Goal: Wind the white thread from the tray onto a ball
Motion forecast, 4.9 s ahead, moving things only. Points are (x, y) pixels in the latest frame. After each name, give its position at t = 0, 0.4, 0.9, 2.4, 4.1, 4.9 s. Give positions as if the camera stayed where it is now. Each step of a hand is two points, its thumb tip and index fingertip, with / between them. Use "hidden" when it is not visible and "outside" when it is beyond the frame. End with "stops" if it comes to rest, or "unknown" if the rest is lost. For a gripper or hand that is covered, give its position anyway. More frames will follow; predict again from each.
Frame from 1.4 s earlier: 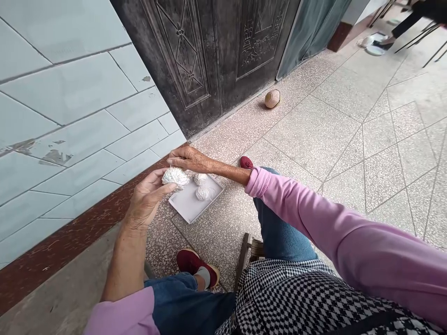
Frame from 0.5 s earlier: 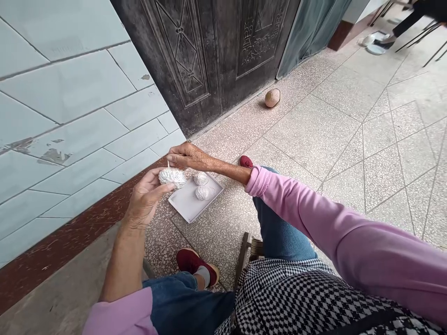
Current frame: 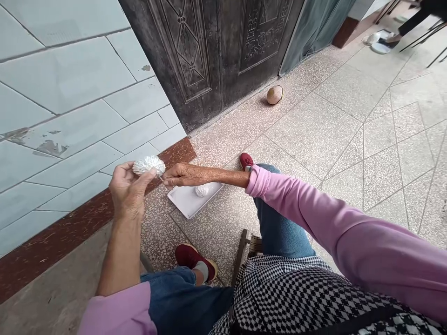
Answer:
large white thread ball: (149, 167) (166, 172) (130, 164) (165, 172) (79, 196) (144, 175)
left hand: (157, 171)/(137, 164) (166, 174)/(163, 166) (137, 168)/(125, 167) (167, 172)/(155, 168) (86, 199)/(69, 200) (156, 179)/(134, 172)
right hand: (161, 184)/(172, 188) (161, 157)/(175, 162) (157, 185)/(170, 187) (165, 153)/(171, 162) (174, 162)/(170, 162) (149, 172)/(158, 175)

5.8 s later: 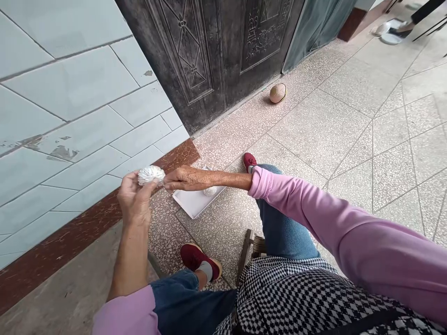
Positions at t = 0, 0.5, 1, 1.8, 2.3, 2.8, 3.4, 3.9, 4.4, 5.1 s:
large white thread ball: (151, 176) (176, 177) (153, 176) (161, 174) (153, 174) (176, 176) (152, 170) (156, 175) (164, 171) (164, 176)
left hand: (163, 179)/(143, 173) (180, 184)/(166, 172) (165, 179)/(143, 173) (165, 178)/(151, 173) (161, 172)/(143, 172) (177, 181)/(168, 172) (153, 173)/(143, 171) (168, 176)/(144, 175) (169, 177)/(155, 167) (178, 179)/(159, 172)
right hand: (163, 188)/(173, 191) (168, 164)/(178, 169) (165, 190)/(176, 194) (170, 173)/(176, 177) (171, 185)/(179, 189) unknown

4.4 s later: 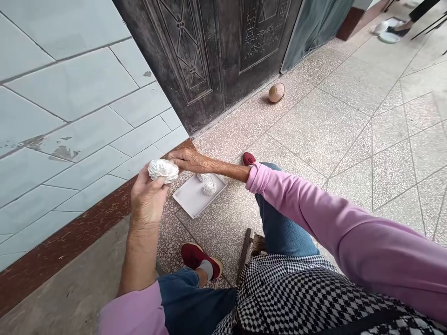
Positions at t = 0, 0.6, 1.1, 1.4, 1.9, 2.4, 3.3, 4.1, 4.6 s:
large white thread ball: (163, 170) (164, 175) (150, 173) (95, 173) (26, 240) (22, 249) (130, 172) (165, 174) (153, 169)
left hand: (168, 177)/(155, 167) (177, 179)/(158, 172) (151, 178)/(143, 171) (103, 184)/(89, 180) (25, 242)/(9, 239) (40, 239)/(22, 241) (140, 173)/(120, 173) (166, 176)/(160, 168) (157, 172)/(147, 165)
right hand: (168, 165)/(174, 170) (165, 171)/(177, 174) (161, 172)/(170, 176) (164, 169)/(168, 177) (190, 142)/(198, 144) (228, 112)/(228, 120) (152, 191)/(161, 192) (160, 160)/(171, 163) (166, 172)/(171, 178)

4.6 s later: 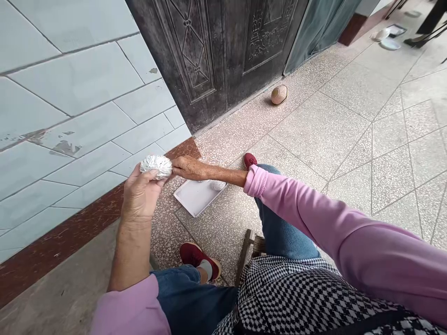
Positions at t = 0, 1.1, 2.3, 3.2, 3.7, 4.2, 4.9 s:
large white thread ball: (156, 167) (157, 164) (162, 165) (155, 169) (177, 171) (155, 171) (162, 171)
left hand: (161, 170)/(150, 162) (161, 167)/(153, 160) (170, 168)/(154, 165) (161, 167)/(147, 169) (181, 173)/(173, 166) (165, 171)/(146, 166) (164, 176)/(152, 168)

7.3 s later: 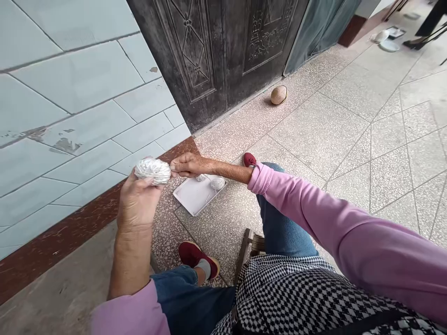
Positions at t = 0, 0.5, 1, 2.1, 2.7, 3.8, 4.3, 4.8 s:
large white thread ball: (153, 170) (108, 170) (123, 171) (158, 168) (176, 174) (159, 164) (168, 169) (145, 169)
left hand: (156, 176)/(145, 164) (113, 183)/(97, 172) (128, 177)/(110, 177) (165, 173)/(147, 166) (180, 175)/(170, 166) (159, 167)/(147, 160) (173, 172)/(165, 163) (154, 168)/(140, 170)
right hand: (166, 167)/(174, 175) (164, 154)/(172, 163) (183, 155)/(177, 158) unknown

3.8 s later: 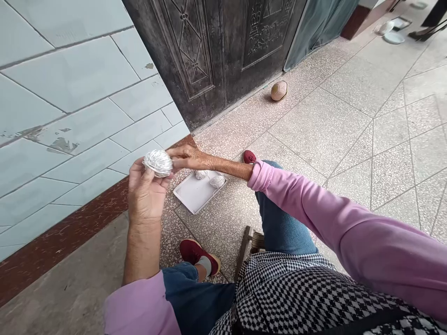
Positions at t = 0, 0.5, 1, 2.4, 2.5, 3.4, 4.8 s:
large white thread ball: (158, 163) (167, 167) (144, 168) (174, 180) (173, 179) (171, 172) (167, 168)
left hand: (157, 165)/(146, 159) (171, 170)/(164, 162) (152, 167)/(139, 169) (184, 183)/(174, 173) unknown
right hand: (169, 166)/(167, 167) (173, 177)/(170, 173) (170, 173)/(175, 178) (172, 171)/(185, 175) (174, 165)/(184, 168) (166, 168)/(177, 172) (172, 164)/(181, 168)

